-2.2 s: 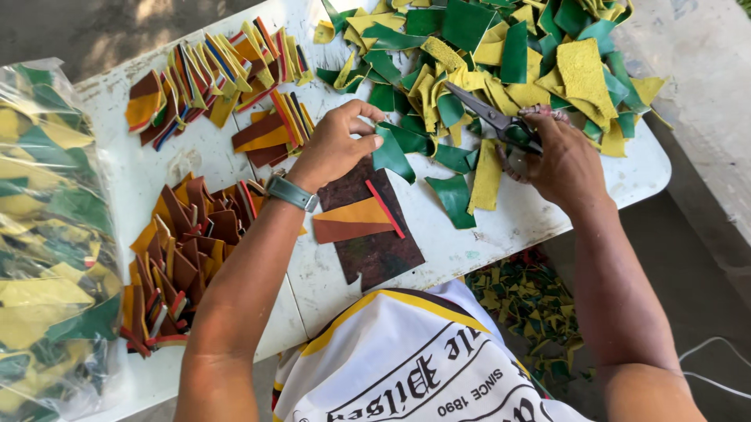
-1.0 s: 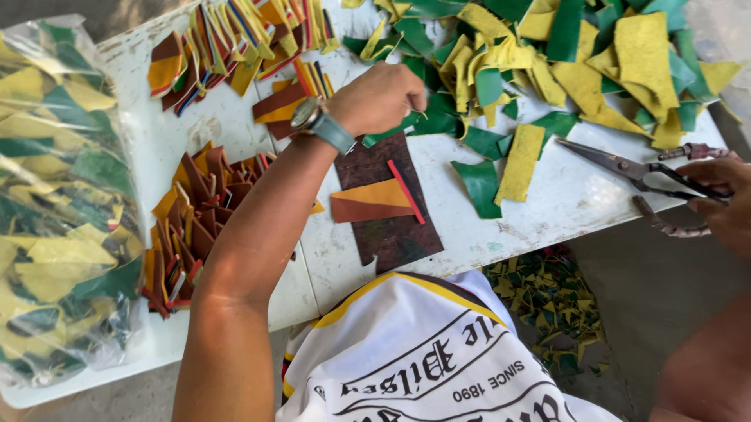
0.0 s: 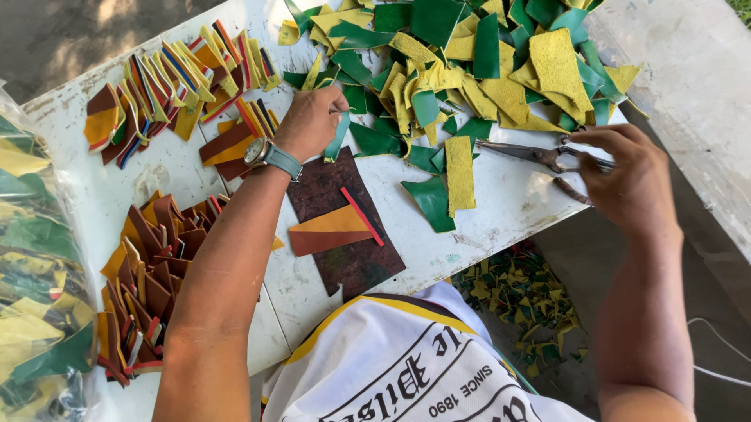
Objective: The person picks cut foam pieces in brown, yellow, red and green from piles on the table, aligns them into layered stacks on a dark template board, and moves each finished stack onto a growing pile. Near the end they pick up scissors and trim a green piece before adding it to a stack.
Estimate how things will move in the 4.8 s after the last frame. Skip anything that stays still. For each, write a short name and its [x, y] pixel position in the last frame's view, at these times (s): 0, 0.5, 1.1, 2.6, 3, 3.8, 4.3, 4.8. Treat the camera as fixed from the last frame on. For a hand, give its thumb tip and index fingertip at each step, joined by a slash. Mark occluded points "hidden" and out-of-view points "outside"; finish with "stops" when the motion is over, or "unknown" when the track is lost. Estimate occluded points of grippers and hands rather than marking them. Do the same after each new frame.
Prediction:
scissors with wrapped handles: [546, 156] [536, 166] [536, 166] [536, 166] [536, 166] [536, 166] [545, 160] [577, 139]
long tapered green foam piece: hidden hidden [353, 59] [395, 152] [375, 133] [390, 146] [338, 110] [338, 89]
left hand: [341, 114]/[342, 106] [411, 76]/[403, 58] [361, 57]/[361, 52] [372, 158]/[367, 142] [363, 168]/[362, 144] [360, 170]/[366, 141] [341, 143]/[324, 121] [353, 133]/[329, 92]
right hand: [580, 159]/[570, 137] [536, 134]/[537, 116] [444, 80]/[448, 57] [429, 158]/[426, 130] [587, 166]/[585, 136] [530, 174]/[524, 148] [589, 178]/[584, 139] [554, 174]/[571, 158]

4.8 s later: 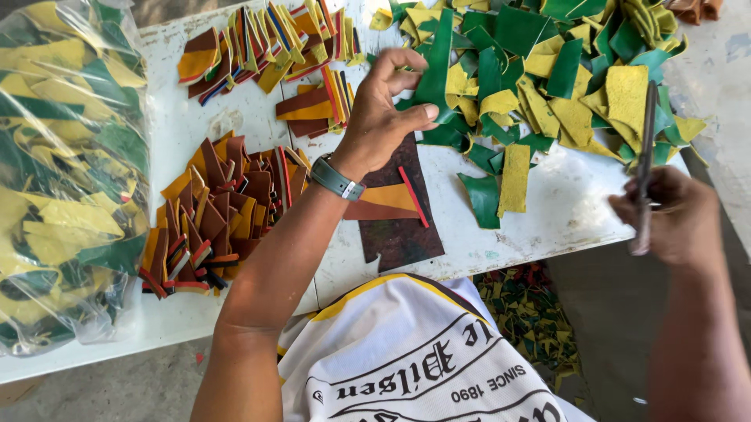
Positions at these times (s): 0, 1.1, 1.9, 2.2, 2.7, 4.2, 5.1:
scissors with wrapped handles: [644, 164] [478, 149] [566, 137] [556, 168] stops
long tapered green foam piece: [434, 68] [468, 68] [457, 84] [457, 154] [432, 192] [427, 210] [431, 204]
brown and yellow foam stack with red strip: [388, 202] [388, 202] [388, 202] [388, 202] [388, 202] [372, 204] [390, 198]
left hand: [435, 112]/[424, 69] [473, 92]/[471, 62] [443, 112]/[444, 80] [441, 147]/[455, 128] [421, 182]/[425, 164] [406, 229]/[405, 204] [397, 211]/[387, 183]
right hand: [606, 200]/[625, 189] [451, 169]/[456, 187] [545, 167]/[571, 165] [561, 204]/[598, 162] [437, 190]/[440, 177] [415, 191]/[419, 179] [431, 178]/[426, 176]

